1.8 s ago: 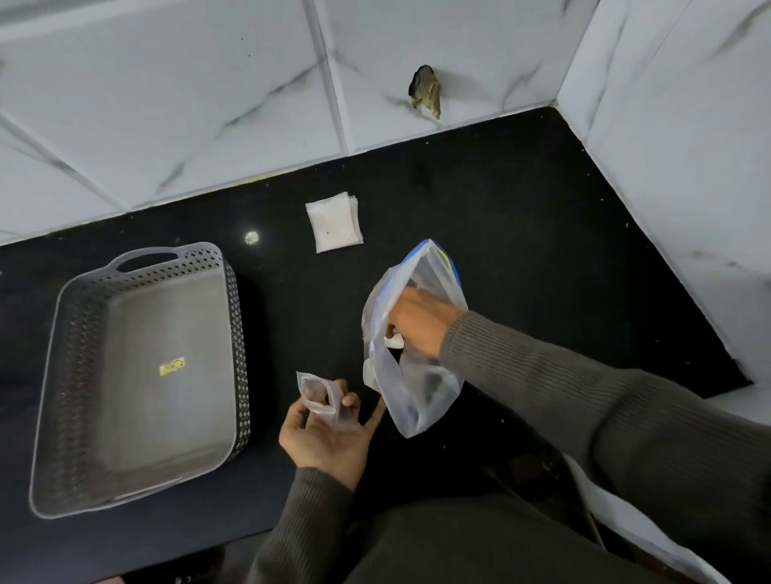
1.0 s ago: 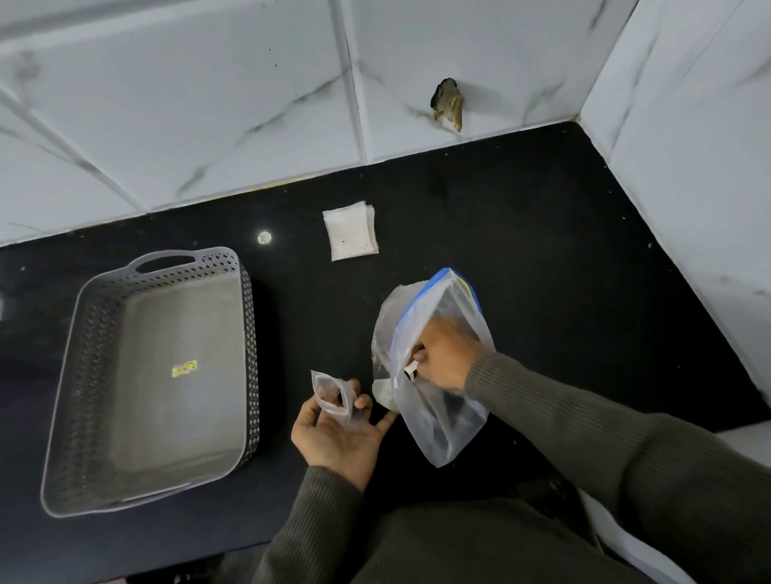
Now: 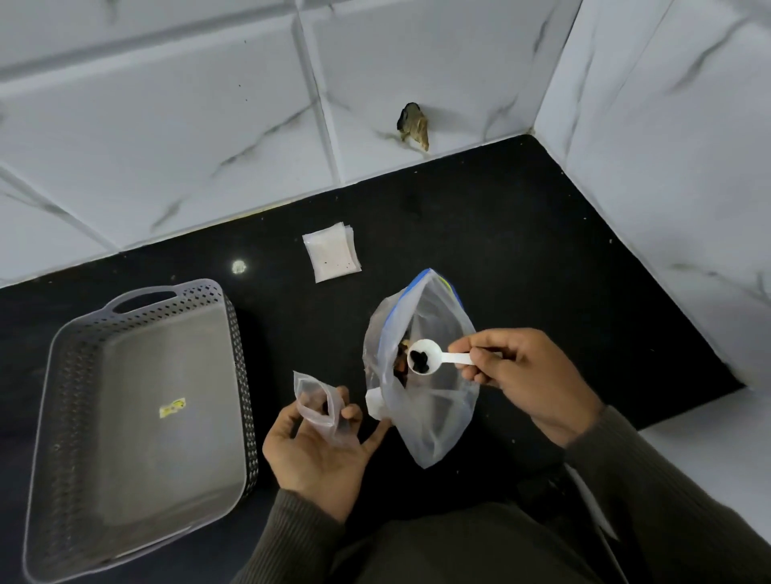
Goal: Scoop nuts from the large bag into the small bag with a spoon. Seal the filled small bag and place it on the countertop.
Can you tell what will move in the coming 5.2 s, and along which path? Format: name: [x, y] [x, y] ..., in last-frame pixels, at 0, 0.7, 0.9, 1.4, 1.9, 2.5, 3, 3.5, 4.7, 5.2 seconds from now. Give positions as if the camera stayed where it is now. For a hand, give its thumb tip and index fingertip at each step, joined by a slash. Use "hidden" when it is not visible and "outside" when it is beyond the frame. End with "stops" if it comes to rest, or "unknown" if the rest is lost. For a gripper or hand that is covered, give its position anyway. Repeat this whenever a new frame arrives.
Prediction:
white plastic measuring spoon: [446, 358] [353, 380] [327, 392] [301, 381] [286, 373] [433, 341] [412, 376] [407, 393] stops
small clear zip bag: [323, 409] [346, 383] [327, 388] [320, 376] [322, 368] [306, 384] [303, 401] [305, 398] [252, 341] [258, 336]
left hand: [312, 397]/[320, 390] [333, 357]/[346, 365] [320, 363]/[329, 371] [304, 354]/[326, 353] [303, 348]/[327, 340] [298, 367]/[306, 372] [289, 388]/[304, 378] [294, 384]/[309, 382] [212, 331]/[223, 319] [217, 313]/[227, 311]
right hand: [475, 353]/[450, 353] [399, 372]/[363, 370] [374, 396]/[348, 379] [367, 411]/[321, 381] [328, 393]/[333, 370] [462, 350]/[450, 330] [410, 374]/[403, 368] [429, 380]/[421, 355] [257, 318]/[247, 301] [268, 300]/[267, 298]

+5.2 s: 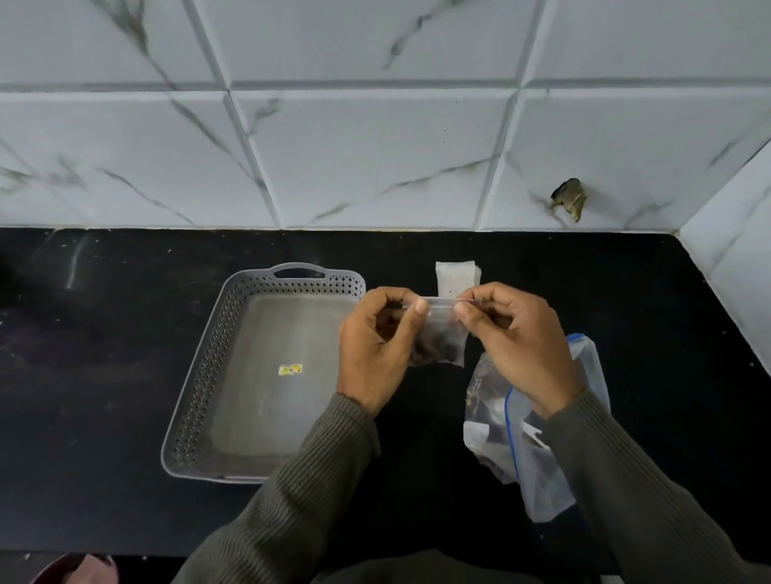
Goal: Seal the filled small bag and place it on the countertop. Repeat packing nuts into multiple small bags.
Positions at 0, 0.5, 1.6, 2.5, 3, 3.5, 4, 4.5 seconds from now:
small clear zip bag: [438, 331] [438, 336] [421, 333] [412, 309] [422, 286] [407, 277] [403, 285] [402, 285]
left hand: [419, 300]/[414, 302] [427, 309]/[428, 310] [413, 304]/[409, 324] [407, 311]/[402, 303] [406, 291]/[402, 286] [397, 293]/[390, 280] [395, 302]/[384, 286] [462, 351]/[467, 338]
right hand: [460, 304]/[456, 302] [455, 305]/[451, 303] [443, 307]/[444, 311] [422, 304]/[422, 301] [427, 293]/[425, 295] [421, 285]/[427, 280] [427, 291]/[429, 282] [573, 321]/[564, 308]

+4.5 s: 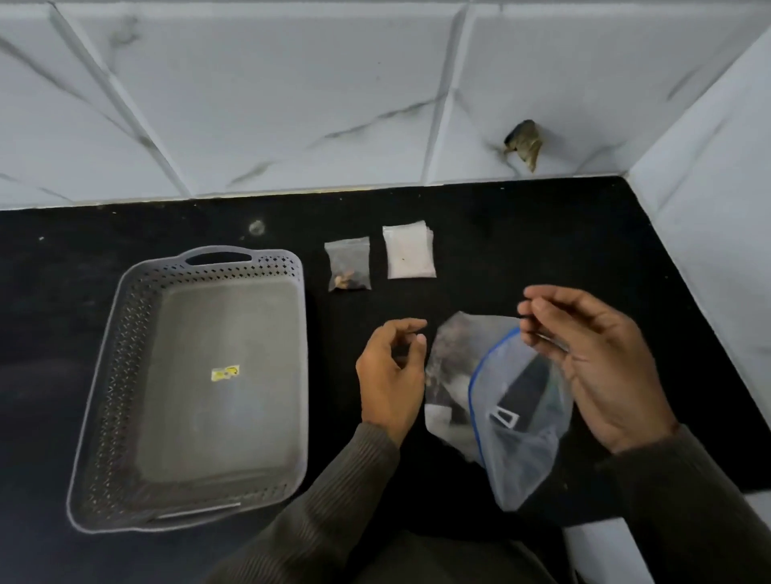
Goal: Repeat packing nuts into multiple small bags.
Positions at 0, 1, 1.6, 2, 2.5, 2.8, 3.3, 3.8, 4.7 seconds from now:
small clear zip bag: hidden [413, 249] [418, 226] [451, 255] [389, 323] [398, 350] [386, 360] [381, 353] [373, 336]
left hand: [418, 338]/[422, 323] [410, 224]/[407, 204] [401, 207]/[394, 208] [418, 262]/[424, 257] [414, 336]/[409, 323] [393, 351]/[372, 330] [385, 352]/[376, 325] [353, 337]/[357, 317] [364, 339]/[359, 314]
right hand: [538, 307]/[529, 291] [528, 296]/[518, 283] [476, 238]/[473, 224] [430, 266]/[427, 259] [418, 328]/[411, 314] [416, 351]/[416, 328] [401, 366]/[407, 328] [376, 400]/[388, 335] [391, 363]/[395, 332]

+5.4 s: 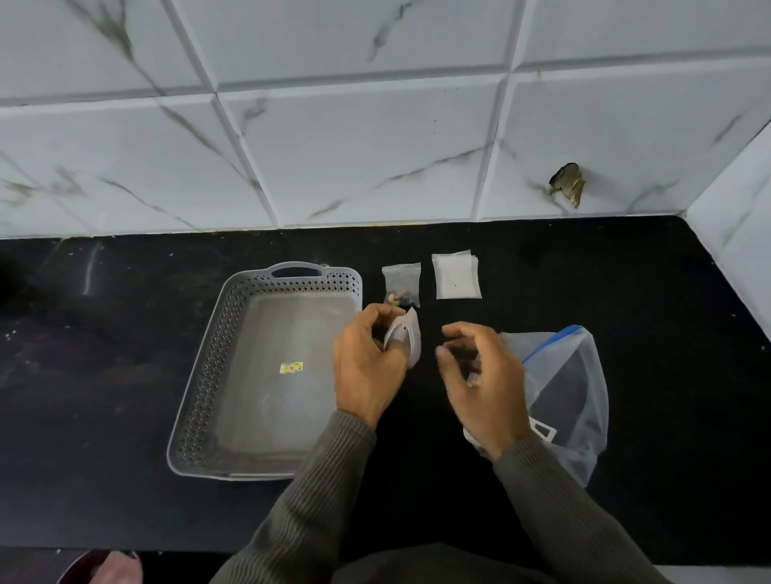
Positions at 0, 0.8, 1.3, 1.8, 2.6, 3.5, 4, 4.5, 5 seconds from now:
small clear zip bag: [405, 337] [415, 354] [419, 348] [422, 347] [403, 349] [413, 325] [412, 334] [414, 338] [418, 368]
left hand: [403, 337]/[401, 314] [410, 353]/[397, 332] [443, 384]/[426, 313] [441, 365]/[433, 337] [394, 333]/[419, 337] [393, 332]/[418, 328] [395, 320]/[420, 316] [403, 324]/[431, 324] [423, 350]/[445, 355]
right hand: [435, 350]/[442, 328] [419, 363]/[425, 324] [432, 344]/[434, 325] [434, 341]/[434, 317] [412, 379]/[416, 344] [434, 343]/[435, 336] [428, 361]/[424, 342] [426, 351]/[427, 319] [568, 402]/[566, 411]

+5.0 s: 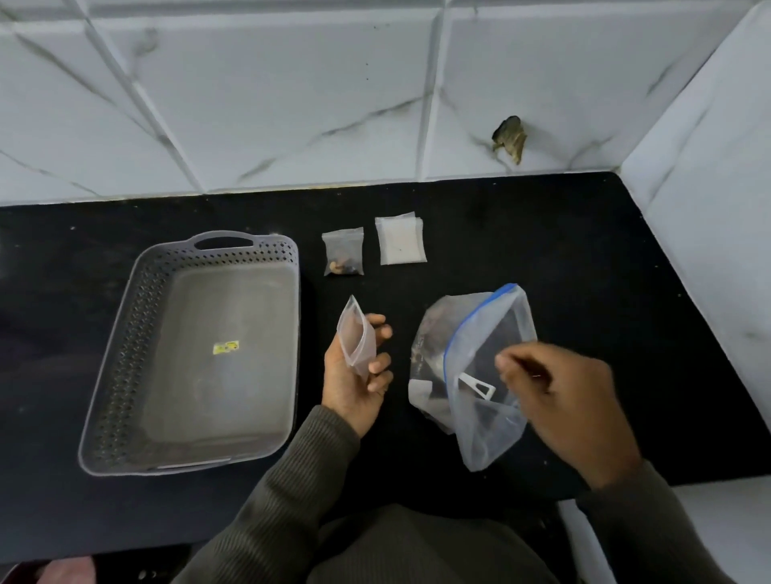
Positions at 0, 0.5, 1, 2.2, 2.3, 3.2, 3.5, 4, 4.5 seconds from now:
white plastic measuring spoon: [472, 383] [446, 352] [424, 327] [439, 314] [436, 313] [426, 328] [410, 340] [395, 344] [398, 348]
large blue-zip bag of nuts: [472, 373] [472, 373] [476, 356] [439, 351] [436, 347] [428, 349] [416, 354] [401, 351] [403, 354]
small clear zip bag: [355, 338] [380, 369] [362, 382] [355, 332] [354, 329] [348, 328] [338, 329] [313, 338] [320, 340]
left hand: [360, 319]/[383, 323] [392, 350]/[417, 352] [374, 347]/[404, 351] [353, 315]/[384, 306] [351, 313]/[382, 305] [345, 309]/[376, 306] [337, 315]/[365, 308] [313, 326]/[341, 320] [316, 322]/[345, 315]
right hand: [502, 362]/[500, 371] [462, 367]/[464, 364] [425, 310]/[420, 304] [454, 315]/[449, 318] [454, 318]/[448, 325] [420, 341]/[426, 342] [391, 346]/[396, 340] [397, 336]/[388, 350] [406, 344]/[395, 351]

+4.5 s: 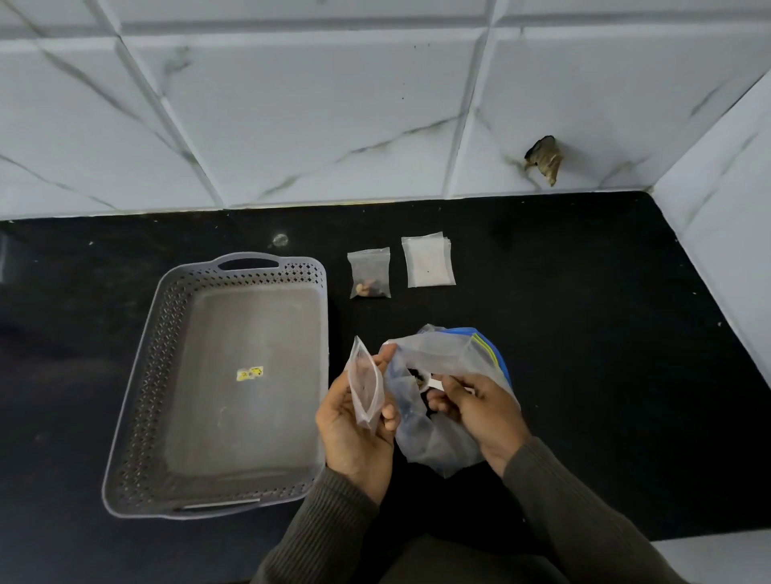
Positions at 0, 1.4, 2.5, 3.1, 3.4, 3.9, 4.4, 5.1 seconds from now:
white plastic measuring spoon: [435, 383] [454, 386] [510, 386] [419, 362] [426, 376] [421, 373] [408, 399] [423, 391]
large blue-zip bag of nuts: [446, 395] [441, 394] [441, 394] [441, 394] [441, 394] [441, 394] [423, 403] [453, 380]
small clear zip bag: [365, 384] [402, 382] [369, 374] [364, 371] [365, 370] [389, 367] [350, 373] [380, 364]
left hand: [359, 364]/[392, 358] [380, 353]/[410, 356] [353, 354]/[385, 351] [347, 355]/[380, 352] [350, 357]/[379, 350] [379, 357]/[401, 356] [341, 364]/[360, 368] [370, 355]/[388, 357]
right hand: [444, 379]/[432, 386] [463, 385]/[443, 376] [520, 386]/[502, 375] [414, 379]/[421, 380] [428, 390]/[425, 381] [417, 390]/[416, 387] [411, 393]/[407, 393] [463, 371]/[459, 367]

